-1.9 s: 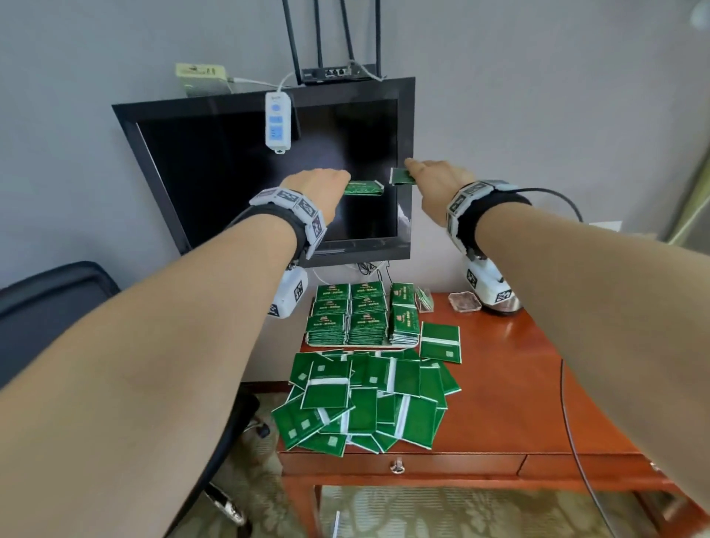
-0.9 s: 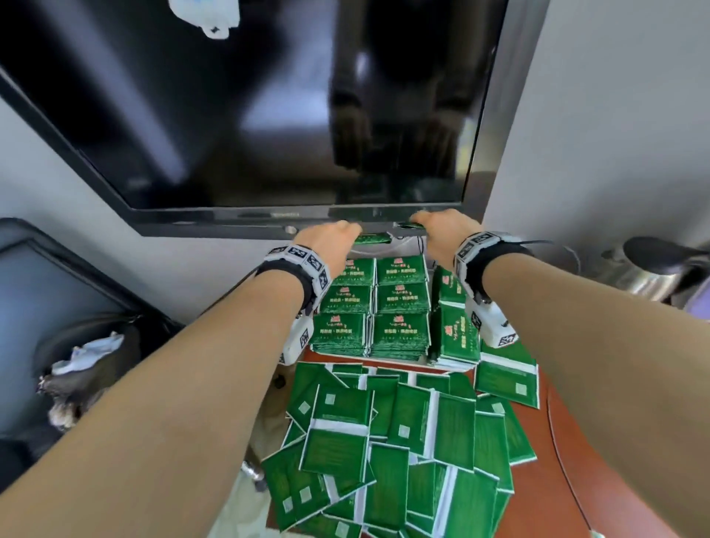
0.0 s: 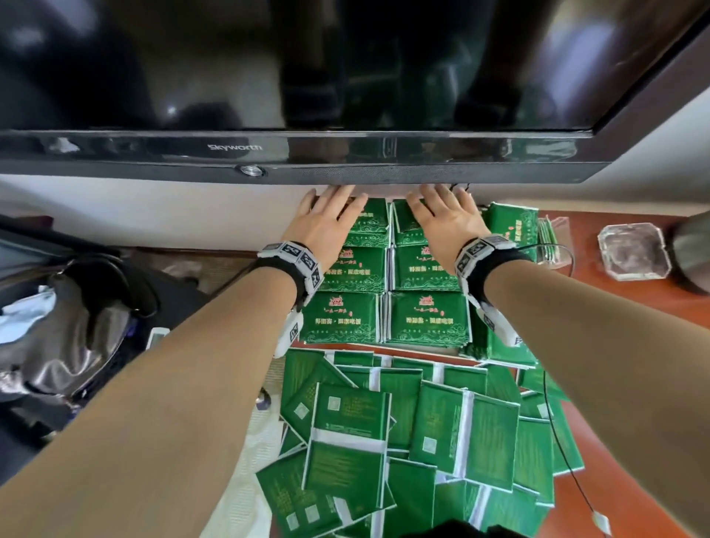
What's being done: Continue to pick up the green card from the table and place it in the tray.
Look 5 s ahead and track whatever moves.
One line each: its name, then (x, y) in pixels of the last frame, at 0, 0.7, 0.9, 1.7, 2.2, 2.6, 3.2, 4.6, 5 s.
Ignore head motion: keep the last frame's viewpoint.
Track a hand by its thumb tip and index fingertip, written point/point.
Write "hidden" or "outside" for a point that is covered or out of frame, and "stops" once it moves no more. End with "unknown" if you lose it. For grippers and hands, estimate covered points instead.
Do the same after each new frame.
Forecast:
green card: (347, 441) (347, 441) (347, 441) (347, 441) (347, 441) (347, 441) (347, 441) (375, 421) (462, 450)
green card: (464, 434) (464, 434) (464, 434) (464, 434) (464, 434) (464, 434) (464, 434) (490, 433) (574, 473)
left hand: (319, 230)/(362, 190) (354, 250)/(373, 207) (352, 250)/(371, 205) (398, 280)/(406, 224) (426, 434)/(415, 378) outside/(448, 488) (354, 477)/(357, 450) (379, 419)/(367, 377) (473, 441)/(462, 406)
right hand: (440, 230)/(414, 188) (418, 244)/(409, 193) (417, 245)/(409, 193) (443, 276)/(437, 225) (587, 449)/(569, 394) outside/(601, 523) (534, 483)/(528, 447) (527, 446)/(537, 442) (625, 483)/(614, 468)

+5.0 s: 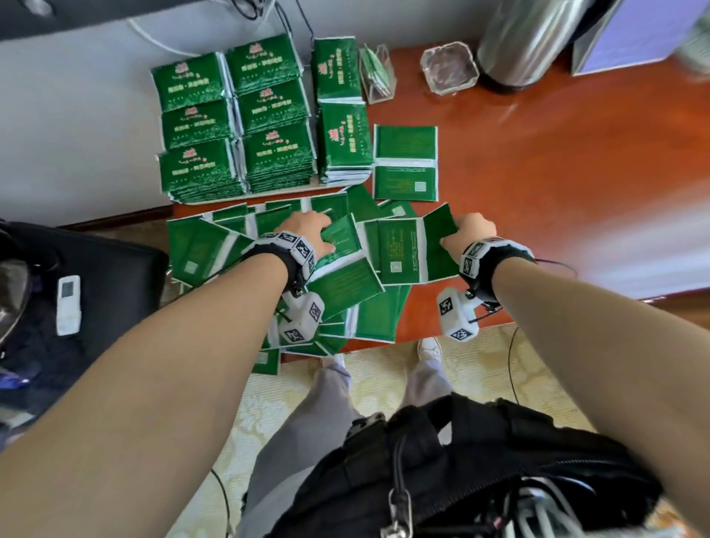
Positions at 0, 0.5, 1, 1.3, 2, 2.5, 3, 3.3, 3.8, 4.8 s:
green card: (336, 264) (414, 275) (433, 286) (440, 303) (458, 337) (614, 223) hidden hidden outside (187, 118)
green card: (419, 249) (513, 248) (504, 267) (509, 289) (512, 325) outside hidden hidden outside (263, 108)
left hand: (334, 245)/(326, 226) (409, 259)/(405, 256) (451, 309)/(436, 269) (466, 329)/(451, 284) (437, 349)/(470, 316) (561, 248)/(539, 223) unknown
right hand: (452, 240)/(449, 237) (547, 228)/(543, 230) (504, 290)/(498, 253) (487, 314)/(494, 278) (533, 345)/(506, 311) outside unknown

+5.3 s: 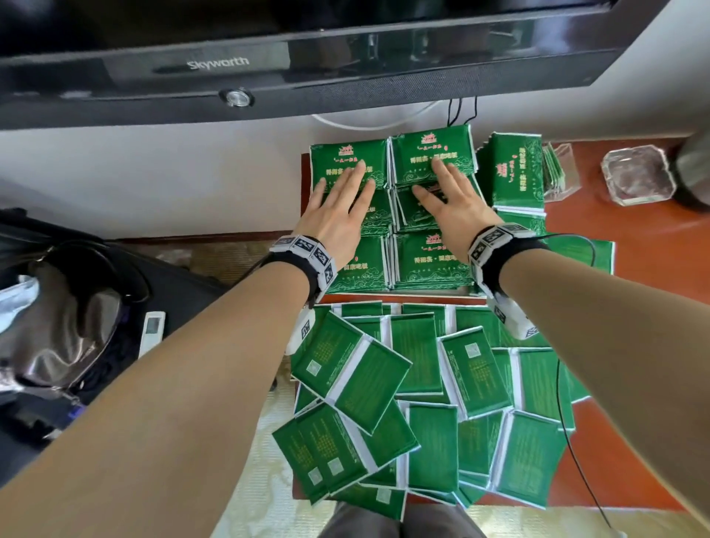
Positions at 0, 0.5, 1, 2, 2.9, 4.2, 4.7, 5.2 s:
green card: (473, 372) (473, 372) (473, 372) (469, 369) (499, 376) (622, 402) (642, 400) (661, 447)
green card: (521, 388) (521, 388) (521, 388) (521, 388) (583, 385) outside outside outside
left hand: (345, 224)/(368, 178) (356, 240)/(364, 182) (473, 268)/(491, 212) (508, 383)/(454, 350) (536, 383)/(508, 348) (620, 413)/(563, 394) (656, 422)/(621, 381) (676, 484)/(668, 425)
right hand: (469, 221)/(417, 180) (434, 228)/(416, 181) (613, 275)/(594, 231) (538, 376)/(543, 333) (601, 367)/(602, 339) outside outside outside

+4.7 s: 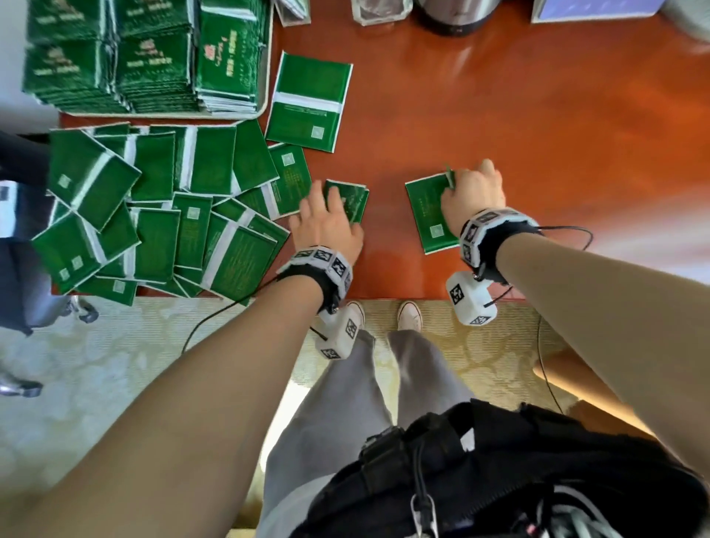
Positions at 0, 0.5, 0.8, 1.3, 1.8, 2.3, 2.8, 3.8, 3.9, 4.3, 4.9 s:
green card: (343, 204) (354, 245) (355, 264) (356, 326) outside outside outside (64, 66) (63, 66) (52, 62) (57, 66)
green card: (440, 211) (427, 246) (420, 260) (421, 327) outside outside (95, 3) (149, 56) (154, 60) (149, 56) (150, 55)
left hand: (354, 224)/(331, 190) (366, 277)/(366, 228) (380, 303)/(369, 236) (326, 333)/(364, 299) unknown
right hand: (455, 190)/(459, 185) (412, 272)/(414, 221) (395, 301)/(408, 239) (444, 345)/(420, 300) (367, 69)/outside outside (128, 22)/outside (148, 64)/(126, 20) (152, 80)/(123, 23) (147, 92)/(113, 18) (248, 149)/(229, 83)

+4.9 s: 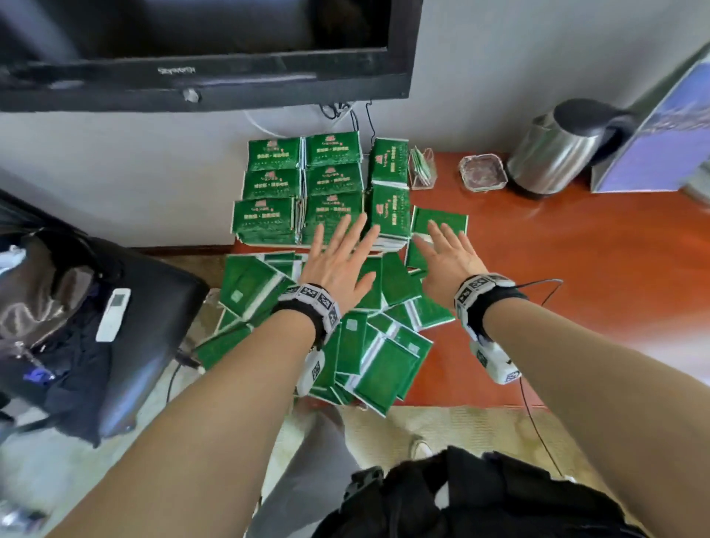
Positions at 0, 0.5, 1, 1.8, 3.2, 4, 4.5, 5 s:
green card: (371, 366) (371, 366) (378, 361) (504, 361) (492, 361) (480, 347) stops
green card: (395, 333) (395, 333) (399, 332) (518, 332) (518, 332) (547, 336) (543, 333) (547, 343)
green card: (419, 311) (419, 311) (419, 311) (464, 304) (468, 300) stops
green card: hidden hidden hidden (457, 344) (473, 350) stops
left hand: (374, 271)/(374, 224) (382, 413)/(370, 361) (371, 406)/(394, 362) (555, 398)/(524, 364) (478, 361)/(447, 362) (496, 360)/(470, 325) (495, 370)/(476, 332) (472, 367)/(476, 329)
right hand: (428, 276)/(416, 231) (443, 362)/(415, 327) (439, 386)/(407, 337) (557, 371)/(524, 331) (553, 337)/(549, 338) (553, 317)/(558, 288) (529, 356)/(531, 313) (535, 354)/(537, 308)

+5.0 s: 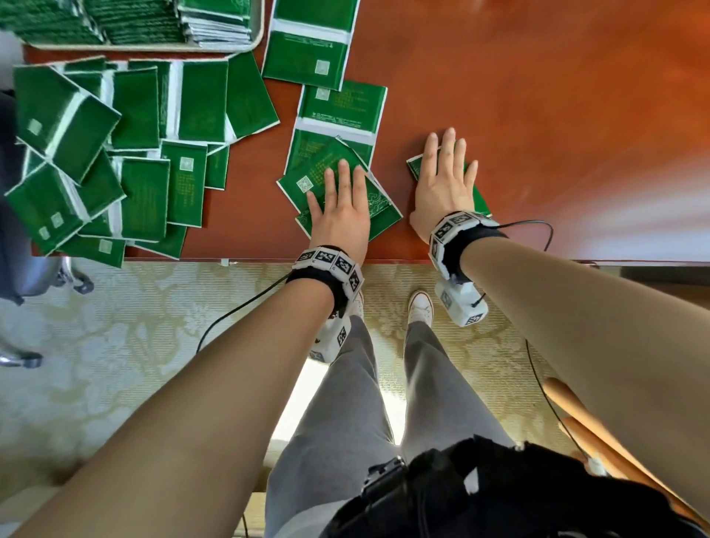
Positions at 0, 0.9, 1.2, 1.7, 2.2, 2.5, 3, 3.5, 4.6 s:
green card: (357, 200) hidden hidden outside outside outside outside outside outside
green card: (446, 186) hidden hidden outside outside outside outside outside outside

